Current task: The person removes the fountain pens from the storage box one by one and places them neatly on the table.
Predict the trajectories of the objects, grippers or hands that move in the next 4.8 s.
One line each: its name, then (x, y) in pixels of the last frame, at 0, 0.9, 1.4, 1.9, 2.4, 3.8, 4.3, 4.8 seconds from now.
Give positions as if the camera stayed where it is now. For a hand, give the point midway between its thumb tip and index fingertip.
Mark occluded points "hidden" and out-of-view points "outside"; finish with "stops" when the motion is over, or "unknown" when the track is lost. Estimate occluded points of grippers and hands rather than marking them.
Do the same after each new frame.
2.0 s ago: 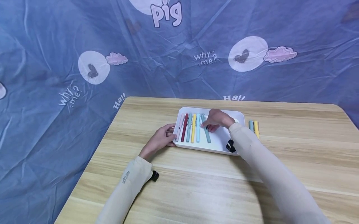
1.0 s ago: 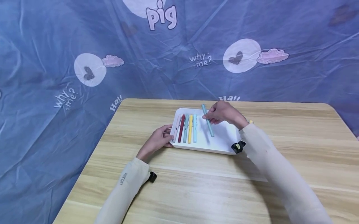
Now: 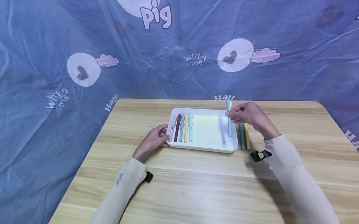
gray-green fountain pen: (229, 118) (247, 121) (252, 126) (253, 131) (252, 135) stops
right hand: (232, 114) (251, 118) (256, 124) (257, 130) stops

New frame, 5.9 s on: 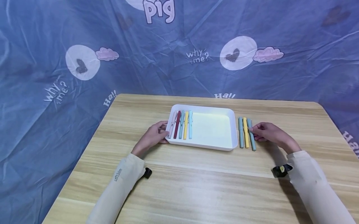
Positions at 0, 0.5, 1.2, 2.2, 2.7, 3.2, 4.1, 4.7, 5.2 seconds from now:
gray-green fountain pen: (251, 134) (251, 133) (251, 134) (243, 132) stops
right hand: (256, 131) (257, 131) (257, 131) (256, 114) (234, 107) (214, 108) (197, 116) (194, 121) (195, 122)

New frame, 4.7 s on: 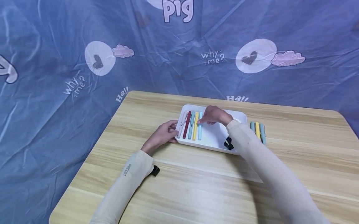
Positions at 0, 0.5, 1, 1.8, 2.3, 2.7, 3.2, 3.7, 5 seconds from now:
light blue fountain pen: (200, 126) (202, 126) (206, 126) (207, 121) (209, 116) (216, 112) (234, 114) (250, 121) (272, 137)
right hand: (205, 123) (206, 124) (208, 124) (210, 122) (212, 116) (219, 112) (237, 114) (253, 120) (276, 136)

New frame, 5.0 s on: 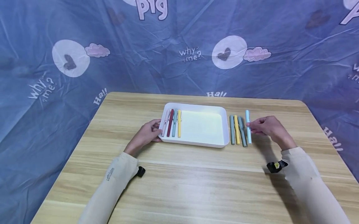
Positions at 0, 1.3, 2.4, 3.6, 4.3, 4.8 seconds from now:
light blue fountain pen: (248, 127) (246, 132) (245, 131) (240, 128) stops
right hand: (252, 126) (250, 132) (250, 132) (256, 129) (256, 118) (241, 109)

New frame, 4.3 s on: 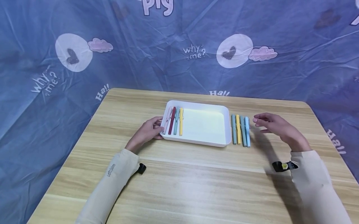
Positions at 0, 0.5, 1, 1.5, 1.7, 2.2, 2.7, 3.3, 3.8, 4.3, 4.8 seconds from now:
right hand: (260, 118) (245, 109) (225, 105) (206, 107) (201, 107) (189, 110) (185, 115) (185, 117) (187, 120) stops

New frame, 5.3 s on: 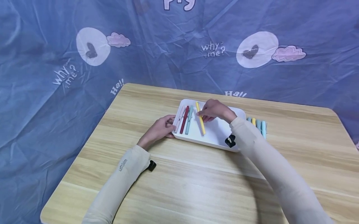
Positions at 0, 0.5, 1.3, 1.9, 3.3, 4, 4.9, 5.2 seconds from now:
yellow fountain pen: (200, 118) (206, 115) (223, 112) (245, 111) (275, 129) (271, 136) stops
right hand: (203, 116) (208, 113) (225, 109) (248, 108) (279, 127) (275, 135) stops

